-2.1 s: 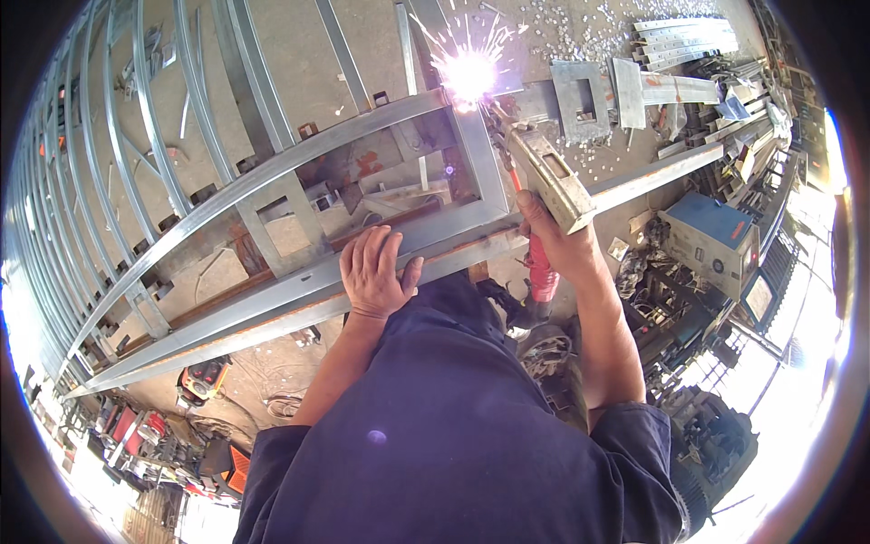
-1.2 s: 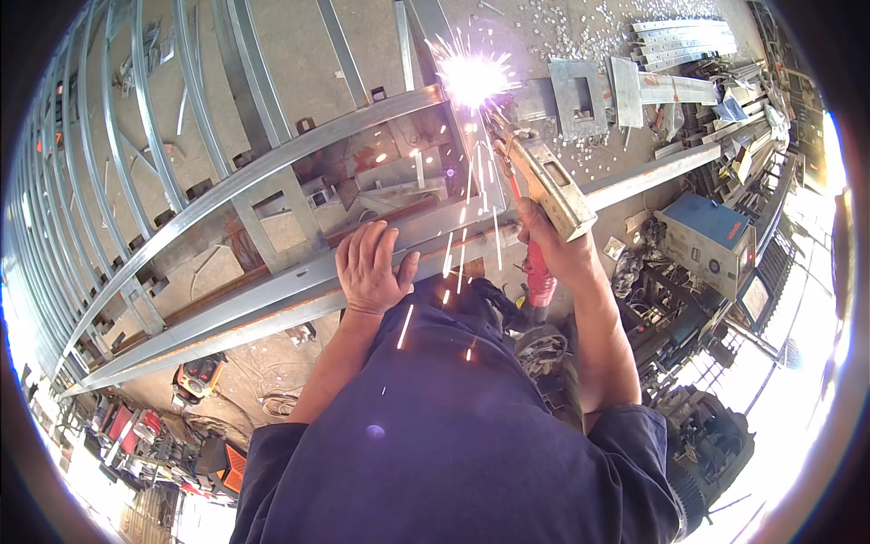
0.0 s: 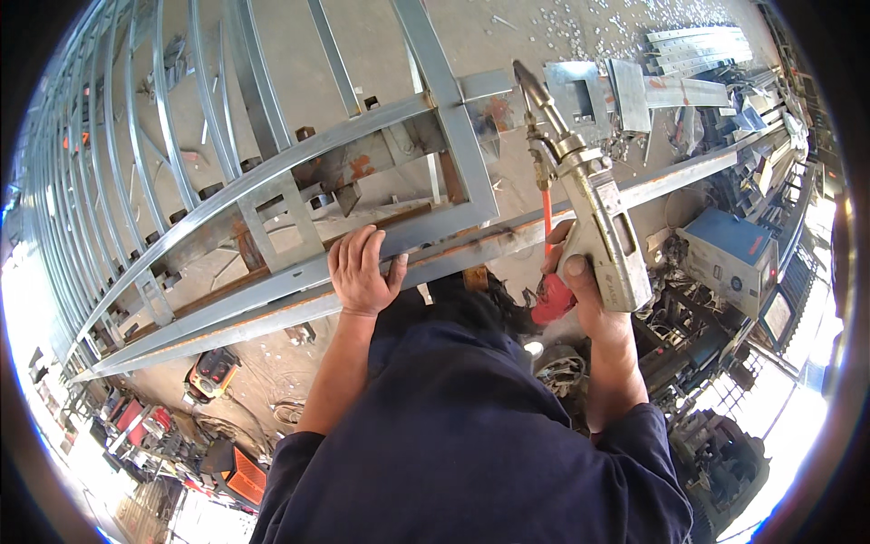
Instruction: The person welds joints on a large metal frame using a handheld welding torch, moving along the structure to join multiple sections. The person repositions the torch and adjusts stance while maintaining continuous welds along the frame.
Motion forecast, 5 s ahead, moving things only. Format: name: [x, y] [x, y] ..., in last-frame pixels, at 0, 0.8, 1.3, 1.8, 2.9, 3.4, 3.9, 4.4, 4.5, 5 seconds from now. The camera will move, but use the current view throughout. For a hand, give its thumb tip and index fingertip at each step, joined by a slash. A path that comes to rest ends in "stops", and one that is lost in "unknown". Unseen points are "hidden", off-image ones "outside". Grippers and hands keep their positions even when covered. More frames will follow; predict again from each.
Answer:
handheld welding torch with red-taped grip: [598, 224] [773, 411] [732, 60] outside outside outside outside outside outside outside
black sleeved torch cable: [500, 307] [529, 426] [565, 389] [473, 384] [406, 244] [445, 273] [429, 272] [430, 290] [434, 292] [437, 311]
left hand: [403, 252]/[381, 230] [459, 354]/[459, 340] [410, 417]/[396, 405] outside/[319, 542] [237, 471]/[221, 466] [233, 458]/[218, 453] [235, 453]/[221, 448] [240, 452]/[226, 448] [241, 451]/[228, 447] [248, 453]/[236, 451]

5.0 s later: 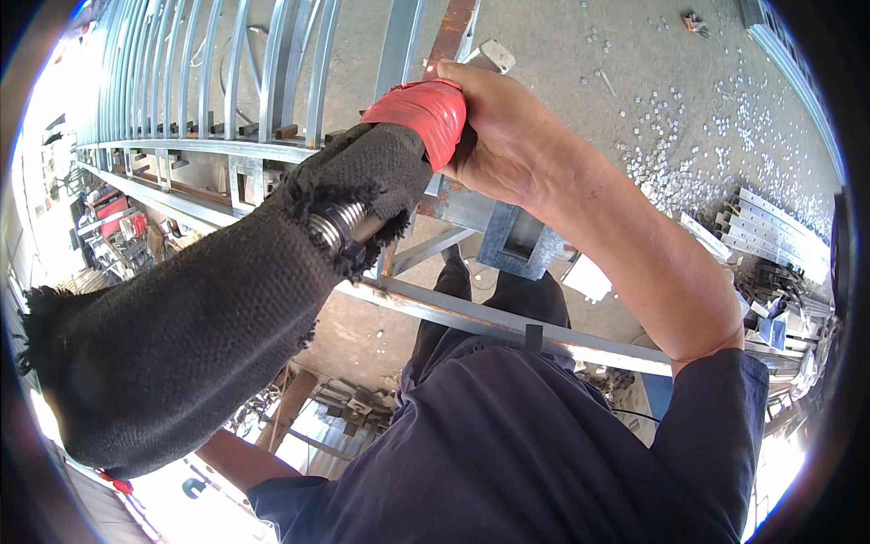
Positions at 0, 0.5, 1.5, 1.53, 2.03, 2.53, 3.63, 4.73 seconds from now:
handheld welding torch with red-taped grip: [439, 99] [436, 104] [284, 297] [262, 292] [246, 199] [251, 194] [256, 197] [257, 211]
black sleeved torch cable: [183, 351] [180, 354] [316, 402] [320, 400] [345, 343] [342, 329] [333, 325] [330, 330]
left hand: [151, 332]/[149, 325] [155, 334]/[153, 328] [295, 338]/[290, 336] [301, 338]/[296, 336] [357, 332]/[352, 318] [364, 327]/[360, 310] stops
right hand: [438, 67]/[413, 93] [435, 68]/[409, 93] [290, 328]/[301, 277] [274, 324]/[284, 275] [263, 219]/[236, 180] [264, 204]/[240, 177] [264, 203]/[242, 179] [272, 224]/[243, 194]

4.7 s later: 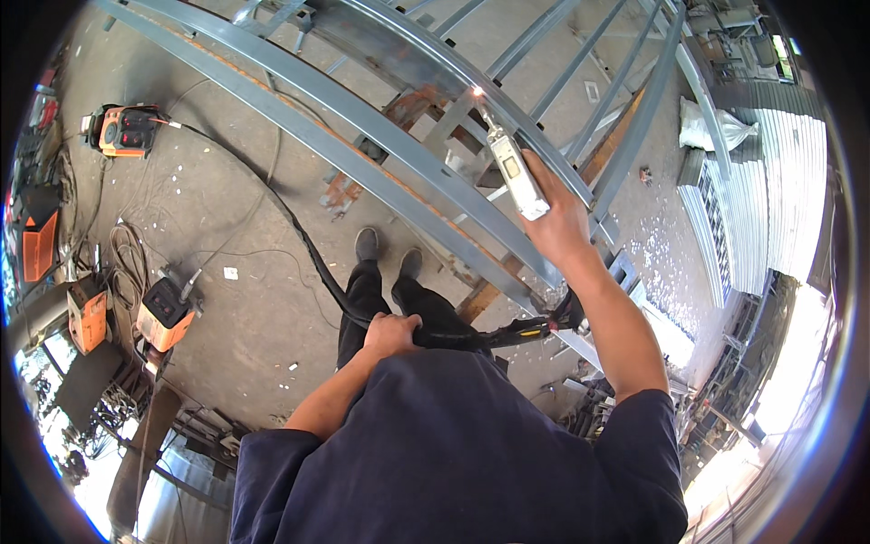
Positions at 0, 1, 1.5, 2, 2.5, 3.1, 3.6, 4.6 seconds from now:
handheld welding torch with red-taped grip: [517, 177] [538, 196] [541, 196] [544, 199] [554, 203] [559, 191] [531, 162] [526, 163]
black sleeved torch cable: [469, 340] [478, 344] [481, 344] [484, 344] [490, 344] [507, 339] [498, 310] [500, 309]
left hand: [425, 350]/[415, 328] [429, 349]/[423, 329] [434, 349]/[426, 327] [433, 347]/[429, 327] [436, 347]/[431, 327] [433, 332]/[434, 317] [422, 322]/[425, 311] [428, 326]/[426, 310]
right hand: [520, 200]/[527, 151] [542, 216]/[550, 172] [544, 220]/[553, 170] [546, 221]/[556, 173] [554, 229]/[567, 178] [558, 204]/[544, 195] [542, 173]/[522, 166] [534, 174]/[515, 170]

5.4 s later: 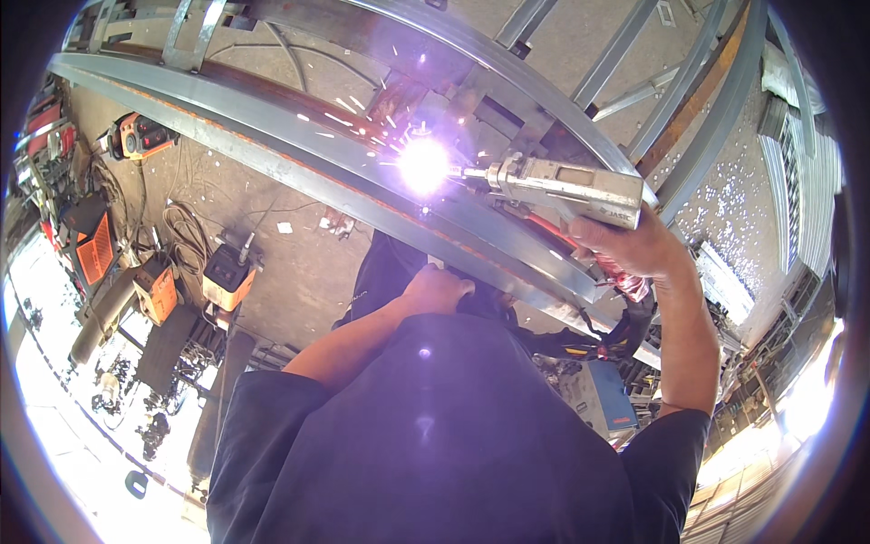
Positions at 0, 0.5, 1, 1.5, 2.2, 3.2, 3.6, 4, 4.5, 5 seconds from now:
handheld welding torch with red-taped grip: [568, 192] [612, 218] [601, 222] [594, 219] [609, 225] [636, 357] [621, 366] [613, 371] stops
black sleeved torch cable: [523, 337] [543, 347] [541, 347] [537, 346] [538, 344] [516, 366] [515, 367] stops
left hand: [463, 314]/[463, 295] [492, 330]/[497, 311] [486, 330]/[494, 309] [480, 328]/[492, 305] [486, 332]/[493, 307] [466, 343]/[476, 327] [463, 345]/[474, 330] [458, 344]/[469, 329] stops
right hand: [570, 226]/[560, 189] [627, 252]/[614, 225] [606, 254]/[591, 224] [592, 257]/[580, 233] [610, 261]/[594, 224] [621, 376]/[632, 349] [603, 383]/[623, 350] [596, 385]/[619, 351] stops

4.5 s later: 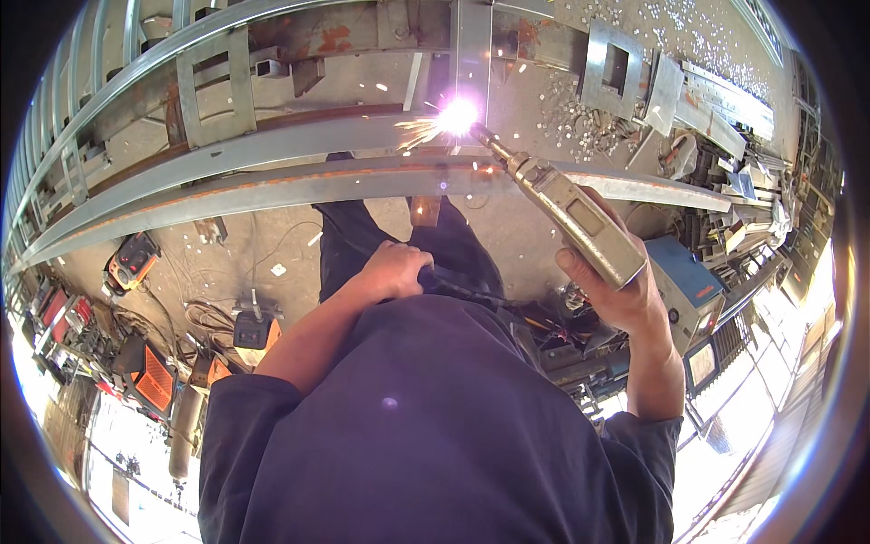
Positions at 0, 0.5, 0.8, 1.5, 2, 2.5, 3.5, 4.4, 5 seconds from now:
handheld welding torch with red-taped grip: [582, 224] [585, 228] [586, 231] [588, 237] [589, 239] [591, 244] [606, 257] [562, 250] [560, 249]
right hand: [559, 258]/[575, 190] [559, 262]/[578, 196] [559, 263]/[579, 197] [561, 268]/[579, 207] [564, 272]/[583, 207] [565, 277]/[586, 213] [578, 291]/[600, 228] [540, 279]/[567, 215] [538, 276]/[565, 211]

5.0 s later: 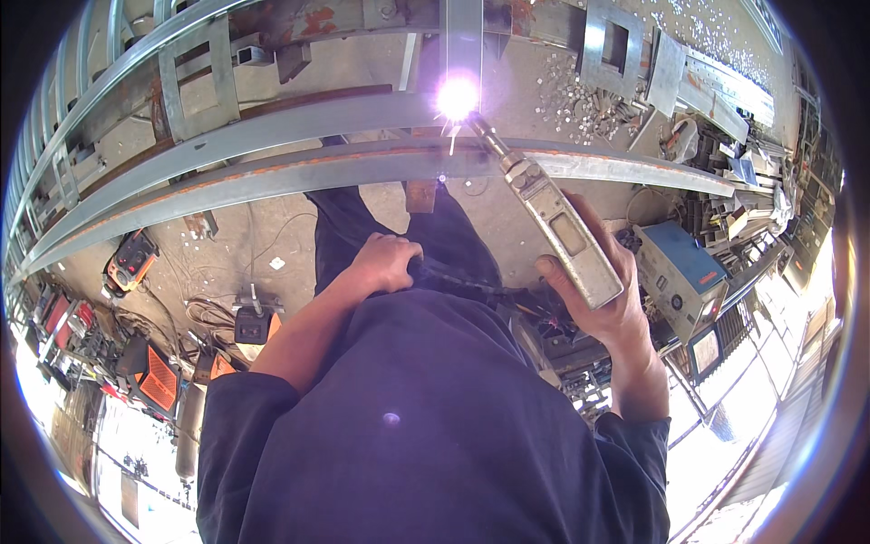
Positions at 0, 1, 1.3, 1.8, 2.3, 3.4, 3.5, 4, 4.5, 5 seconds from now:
handheld welding torch with red-taped grip: [564, 233] [570, 236] [572, 238] [574, 241] [575, 244] [578, 251] [578, 250] [579, 250] [579, 250] hidden
right hand: [541, 262]/[569, 192] [545, 266]/[571, 197] [547, 267]/[573, 199] [548, 273]/[577, 206] [552, 273]/[577, 209] stops

